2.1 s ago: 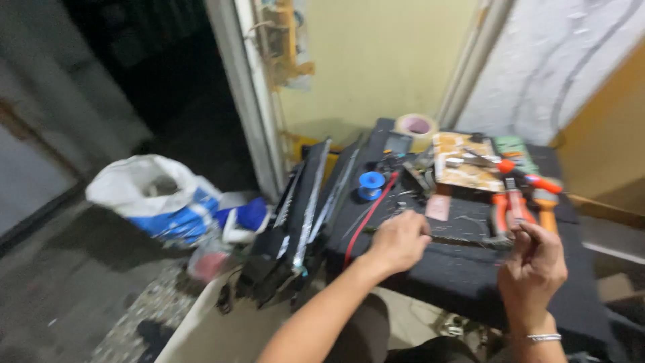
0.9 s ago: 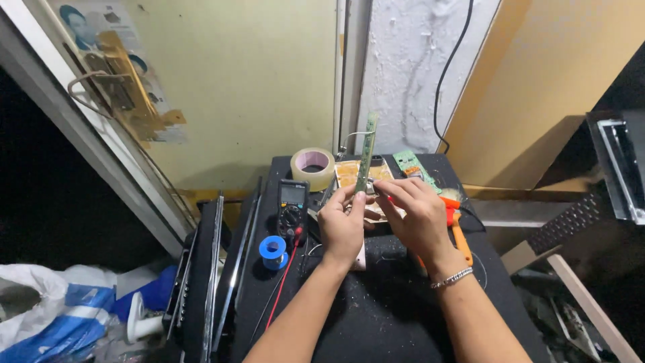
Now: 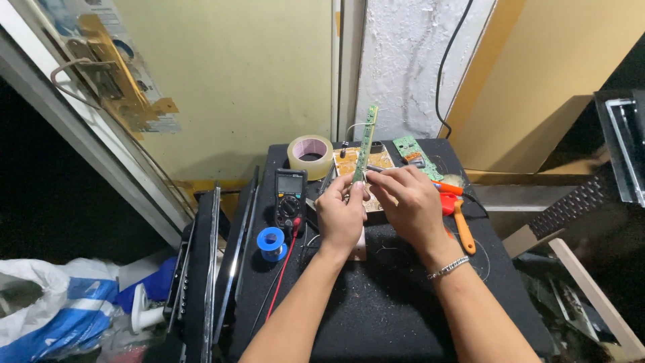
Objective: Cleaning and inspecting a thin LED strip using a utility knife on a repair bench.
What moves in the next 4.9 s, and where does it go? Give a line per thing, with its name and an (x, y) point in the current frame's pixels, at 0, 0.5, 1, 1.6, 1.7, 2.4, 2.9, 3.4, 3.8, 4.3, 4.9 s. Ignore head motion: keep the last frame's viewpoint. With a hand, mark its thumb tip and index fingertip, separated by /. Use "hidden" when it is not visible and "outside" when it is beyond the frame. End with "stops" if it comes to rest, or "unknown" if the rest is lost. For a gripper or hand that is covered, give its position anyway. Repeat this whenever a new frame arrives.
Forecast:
thin green LED circuit strip: (366, 145) (364, 143) (366, 147) (368, 150) (368, 149) (370, 147) (379, 155) stops
red utility knife: (387, 183) (395, 190) (390, 194) (395, 197) (396, 197) (401, 200) (419, 237) (407, 244) (397, 249) (392, 247) (390, 250)
left hand: (356, 184)/(362, 176) (353, 183)/(360, 176) (356, 184)/(362, 177) (358, 186)/(365, 179) (357, 185)/(364, 179) (360, 187)/(367, 182) (366, 190)/(372, 185) (372, 189)/(376, 184) (370, 189)/(378, 185) stops
right hand: (374, 183)/(368, 177) (381, 178)/(372, 170) (375, 184)/(369, 177) (374, 184)/(366, 177) (372, 187)/(365, 181) (383, 181)/(375, 175) (393, 185)/(387, 176) (387, 189)/(381, 180) (385, 188)/(379, 182) (385, 189)/(381, 182) (379, 190)/(376, 183)

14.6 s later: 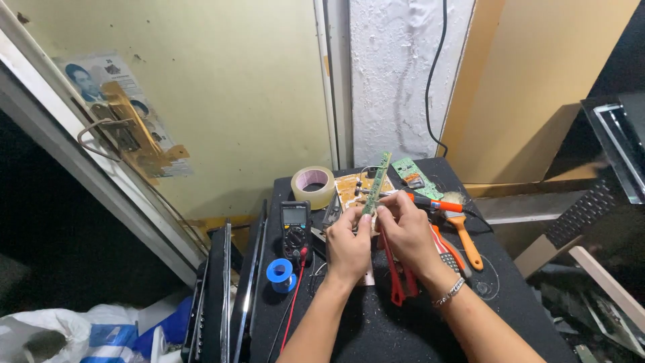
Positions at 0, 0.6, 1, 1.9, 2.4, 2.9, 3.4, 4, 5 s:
left hand: (367, 217)/(374, 213) (366, 216)/(375, 213) (365, 216)/(373, 211) (359, 212)/(365, 208) (360, 214)/(367, 208) (359, 214)/(367, 210) (361, 215)/(368, 210) (360, 214)/(368, 213) (355, 211)/(360, 211)

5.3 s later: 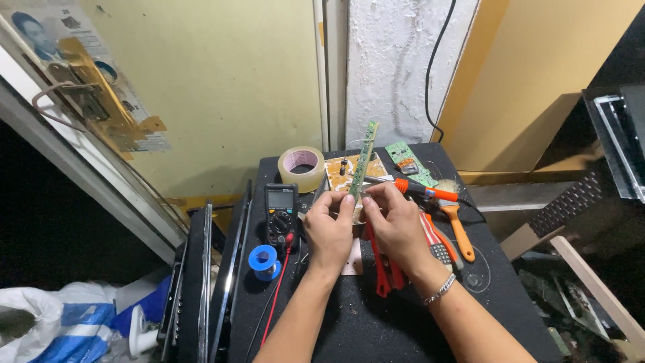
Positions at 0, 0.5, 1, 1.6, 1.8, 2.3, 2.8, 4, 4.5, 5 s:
red utility knife: (381, 258) (370, 262) (368, 262) (372, 265) (374, 266) (367, 263) (369, 262) (390, 262) (396, 264) (398, 264)

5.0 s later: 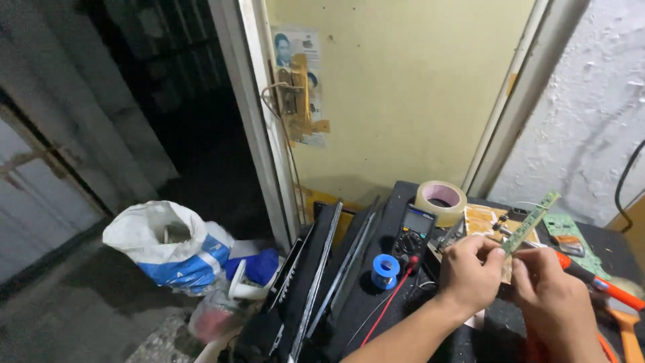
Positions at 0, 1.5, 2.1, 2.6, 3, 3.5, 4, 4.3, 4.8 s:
red utility knife: (534, 343) (597, 325) (618, 324) (614, 323) (614, 325) stops
right hand: (517, 267)/(521, 264) (531, 258)/(529, 252) (530, 261)/(526, 259) (524, 262)/(520, 259) (525, 260)/(521, 257) (531, 258)/(528, 255) (531, 258)/(528, 254) (530, 260)/(527, 255) (526, 263)/(521, 261)

